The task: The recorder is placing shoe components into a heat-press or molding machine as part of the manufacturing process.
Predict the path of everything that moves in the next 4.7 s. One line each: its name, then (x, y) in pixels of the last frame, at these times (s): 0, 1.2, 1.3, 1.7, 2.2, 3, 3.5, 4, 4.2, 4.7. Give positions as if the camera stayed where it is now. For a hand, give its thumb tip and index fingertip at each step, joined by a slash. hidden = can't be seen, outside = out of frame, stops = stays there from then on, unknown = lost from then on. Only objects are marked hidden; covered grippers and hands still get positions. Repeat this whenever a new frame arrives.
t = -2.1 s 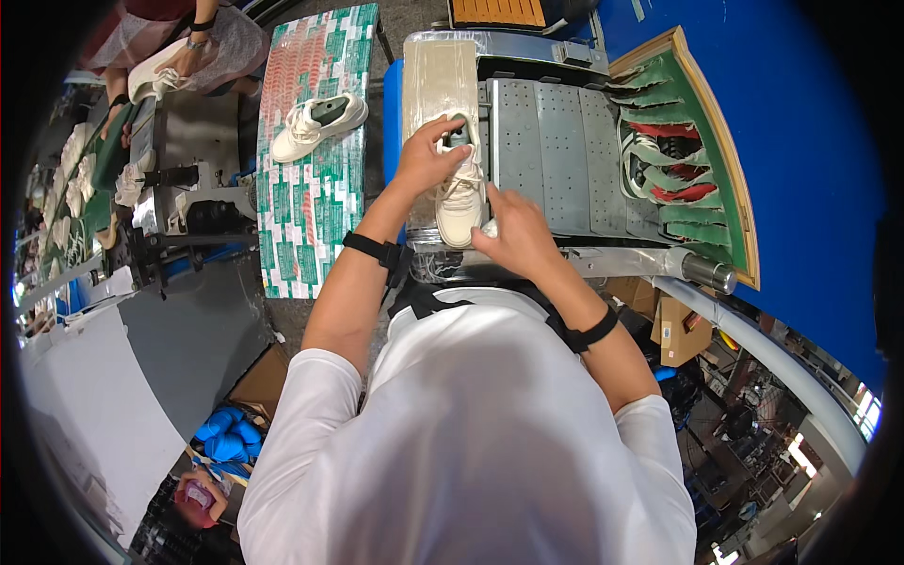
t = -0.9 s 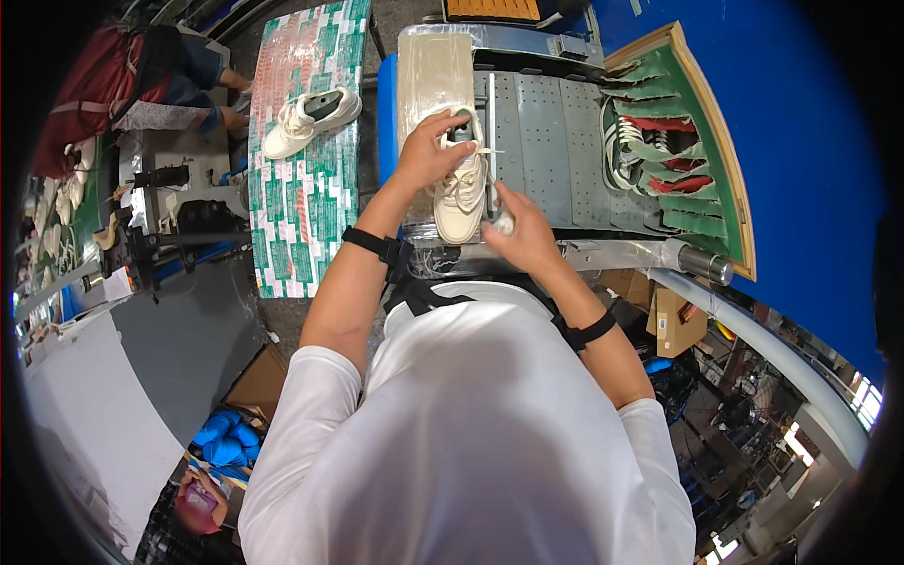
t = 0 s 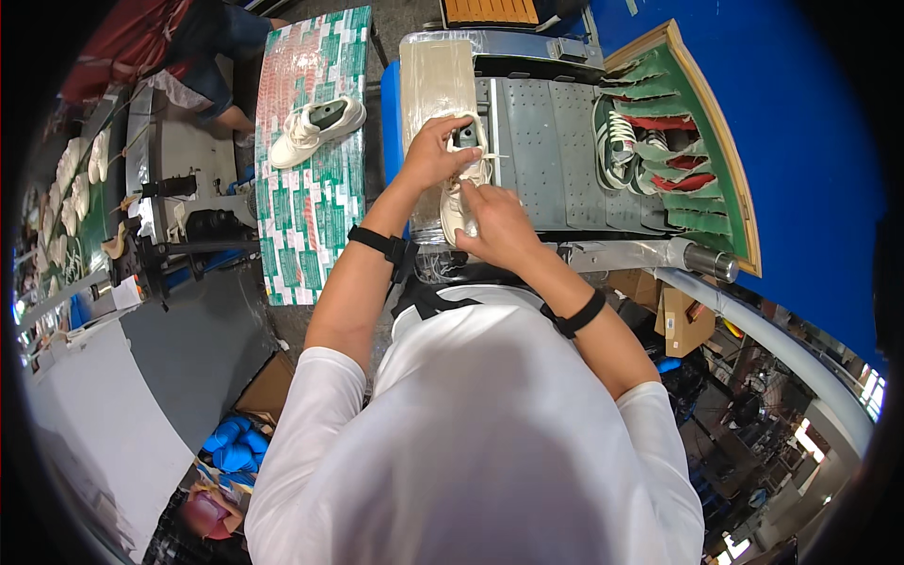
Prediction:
cream lace-up sneaker: (465, 175) (426, 151) (424, 149) (429, 150) (450, 174) (294, 158) stops
pair of green and white sneakers: (626, 150) (626, 150) (626, 150) (626, 150) (626, 150) (626, 150) (602, 141) outside (311, 39) (329, 68)
small pointed tool with white wrapped handle: (470, 226) hidden hidden hidden hidden (549, 282) (562, 282) (574, 283) (564, 281) (554, 282)
left hand: (479, 156)/(470, 123) (450, 140)/(444, 115) (447, 140)/(442, 113) (449, 143)/(449, 117) (465, 171)/(430, 143) (486, 154)/(491, 131) (598, 196)/(603, 178) (451, 26)/(433, 18) (356, 41)/(328, 30) (533, 153)/(536, 145)
right hand: (460, 232)/(467, 182) (424, 225)/(435, 199) (424, 223)/(438, 201) (431, 232)/(441, 206) (516, 239)/(530, 216) (536, 289)/(550, 263) (582, 298)/(592, 274) (570, 284)/(573, 270) (559, 282)/(565, 269) (546, 289)/(554, 271)

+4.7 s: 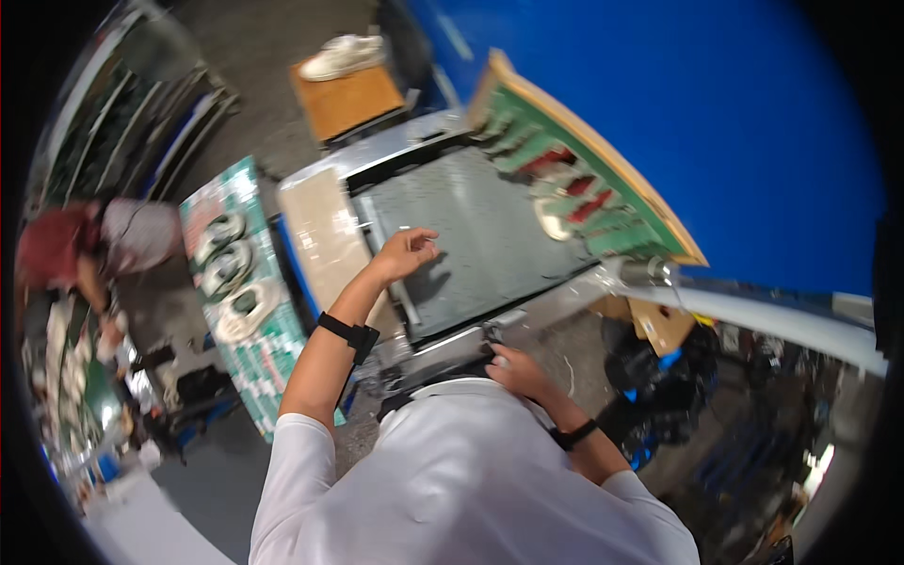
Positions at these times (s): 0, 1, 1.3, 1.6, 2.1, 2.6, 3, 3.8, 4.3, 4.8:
cream lace-up sneaker: (552, 215) (537, 219) (503, 231) (403, 312) (364, 330) (357, 339) stops
small pointed tool with white wrapped handle: (499, 359) (526, 362) (535, 363) (517, 364) (408, 365) (382, 346) (404, 346) (414, 353) (446, 370) (438, 377)
left hand: (434, 250)/(438, 238) (507, 232)/(510, 201) (486, 235)/(479, 220) (415, 315)/(390, 284) (355, 331)/(347, 320) (373, 296)/(365, 263) (377, 302)/(363, 269) (372, 301)/(358, 272) stops
right hand: (490, 369)/(497, 347) (542, 367)/(548, 351) (526, 370)/(533, 352) (508, 371)/(511, 349) (397, 376)/(393, 333) (371, 360)/(365, 322) (391, 358)/(390, 313) (403, 361)/(400, 318) (434, 375)/(433, 333) (426, 387)/(428, 342)

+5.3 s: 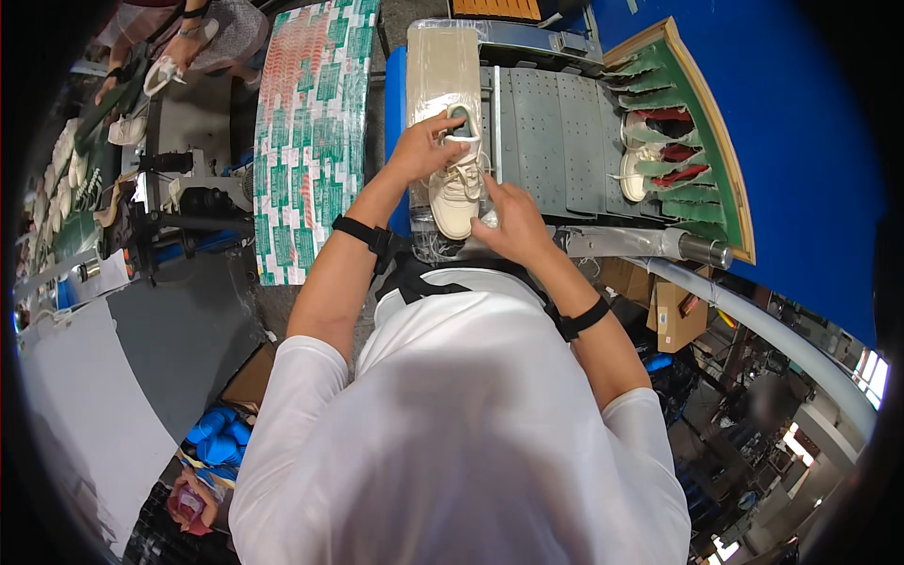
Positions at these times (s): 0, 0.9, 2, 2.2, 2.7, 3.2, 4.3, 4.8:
cream lace-up sneaker: (456, 174) (459, 174) (462, 169) (453, 173) (396, 153) (310, 142) stops
cream lace-up sneaker: (636, 165) (636, 165) (636, 165) (636, 165) (636, 165) (636, 165) (520, 139) (446, 128)
small pointed tool with white wrapped handle: (489, 216) (495, 210) (457, 218) (500, 191) (537, 231) (548, 251) (518, 228) (462, 209)
left hand: (464, 147)/(462, 118) (466, 147)/(465, 118) (470, 151)/(466, 122) (446, 150)/(446, 124) (395, 139)/(360, 117) (462, 134)/(458, 111) (452, 184)/(434, 168) (434, 129)/(418, 115)
right hand: (476, 223)/(488, 176) (481, 213)/(495, 175) (445, 231)/(451, 195) (483, 200)/(498, 162) (521, 234)/(533, 213) (535, 256)/(548, 229) (507, 240)/(509, 201) (459, 216)/(462, 164)

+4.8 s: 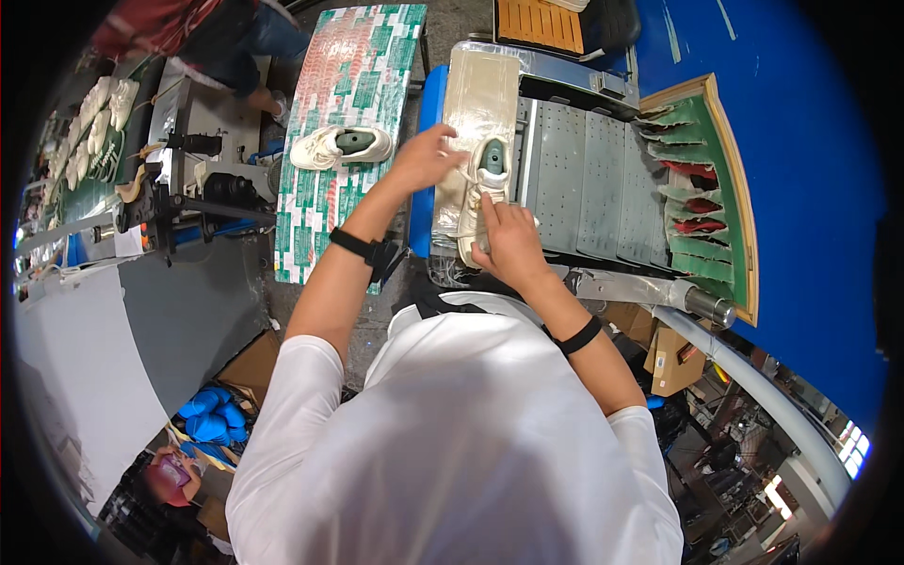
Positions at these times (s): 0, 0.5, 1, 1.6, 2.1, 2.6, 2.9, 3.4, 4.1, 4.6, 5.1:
cream lace-up sneaker: (483, 195) (483, 196) (483, 206) (485, 207) (484, 203) (484, 204) (467, 195) (374, 195) (349, 185) stops
small pointed tool with white wrapped handle: (482, 242) (460, 262) (506, 243) (512, 240) (494, 252) (488, 258) (534, 231) (527, 266) (569, 303) (614, 306) (614, 314)
left hand: (464, 157)/(449, 139) (491, 179)/(489, 135) (503, 182)/(500, 141) (502, 178)/(499, 139) (505, 177)/(505, 137) (503, 176)/(500, 136) (444, 170)/(433, 153) (381, 194)/(375, 162) (608, 211)/(603, 191) (648, 207)/(633, 163) (636, 211)/(626, 160)
right hand: (478, 247)/(488, 197) (447, 278)/(443, 233) (498, 244)/(513, 199) (498, 248)/(515, 206) (487, 253)/(497, 204) (478, 266)/(486, 220) (519, 240)/(537, 204) (511, 273)/(526, 241) (555, 304)/(575, 275) (604, 308)/(614, 285) (605, 312)/(616, 294)

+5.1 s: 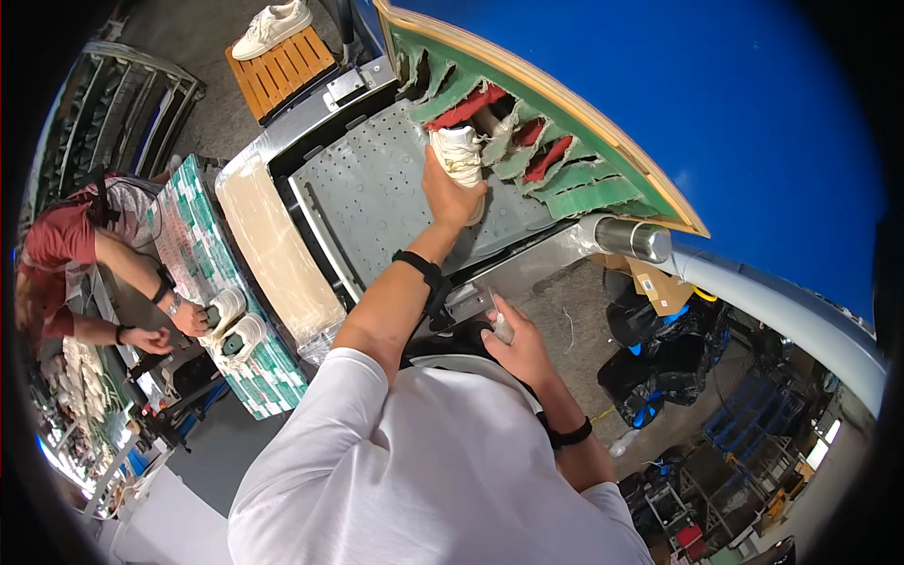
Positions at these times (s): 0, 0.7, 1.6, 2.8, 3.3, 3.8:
cream lace-up sneaker: (459, 162) (271, 324) (266, 356) (274, 348) (279, 344) (280, 342)
small pointed tool with white wrapped handle: (501, 328) (397, 333) (355, 351) (328, 323) (363, 361) (328, 334)
left hand: (483, 185)/(430, 143) (328, 315)/(277, 293) (271, 294)/(271, 291) (296, 288)/(277, 254) (294, 282)/(277, 252) (295, 280)/(278, 249)
right hand: (485, 335)/(497, 301) (386, 348)/(386, 311) (344, 367)/(342, 325) (313, 337)/(314, 295) (355, 362)/(344, 318) (318, 349)/(311, 304)

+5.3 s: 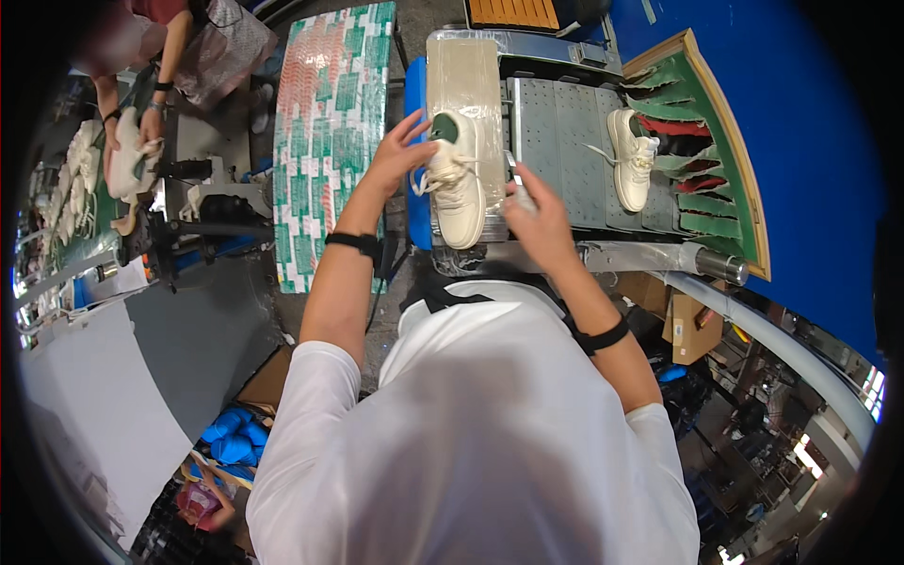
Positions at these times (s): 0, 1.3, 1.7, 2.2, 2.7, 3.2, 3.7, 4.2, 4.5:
cream lace-up sneaker: (453, 179) (335, 139) stops
cream lace-up sneaker: (631, 160) (657, 139) (673, 161) (637, 180) (659, 181) (648, 193) (653, 160) (485, 163) (456, 178)
small pointed tool with white wrapped handle: (523, 196) (591, 280) (582, 266) (590, 285) (624, 255) (594, 224) (568, 199) (512, 212) (538, 220)
left hand: (437, 146)/(426, 121) (625, 158)/(585, 131) (556, 168)/(544, 141) (557, 226)/(555, 171) (558, 230)/(563, 189) (560, 245)/(549, 232) (509, 232)/(505, 209) (472, 213)/(437, 175) (439, 202)/(434, 197)
right hand: (503, 209)/(515, 174) (577, 285)/(587, 256) (570, 271)/(576, 243) (577, 285)/(584, 267) (635, 236)/(624, 230) (601, 195)/(586, 199) (574, 173)/(560, 175) (498, 187)/(490, 202) (529, 191)/(518, 196)

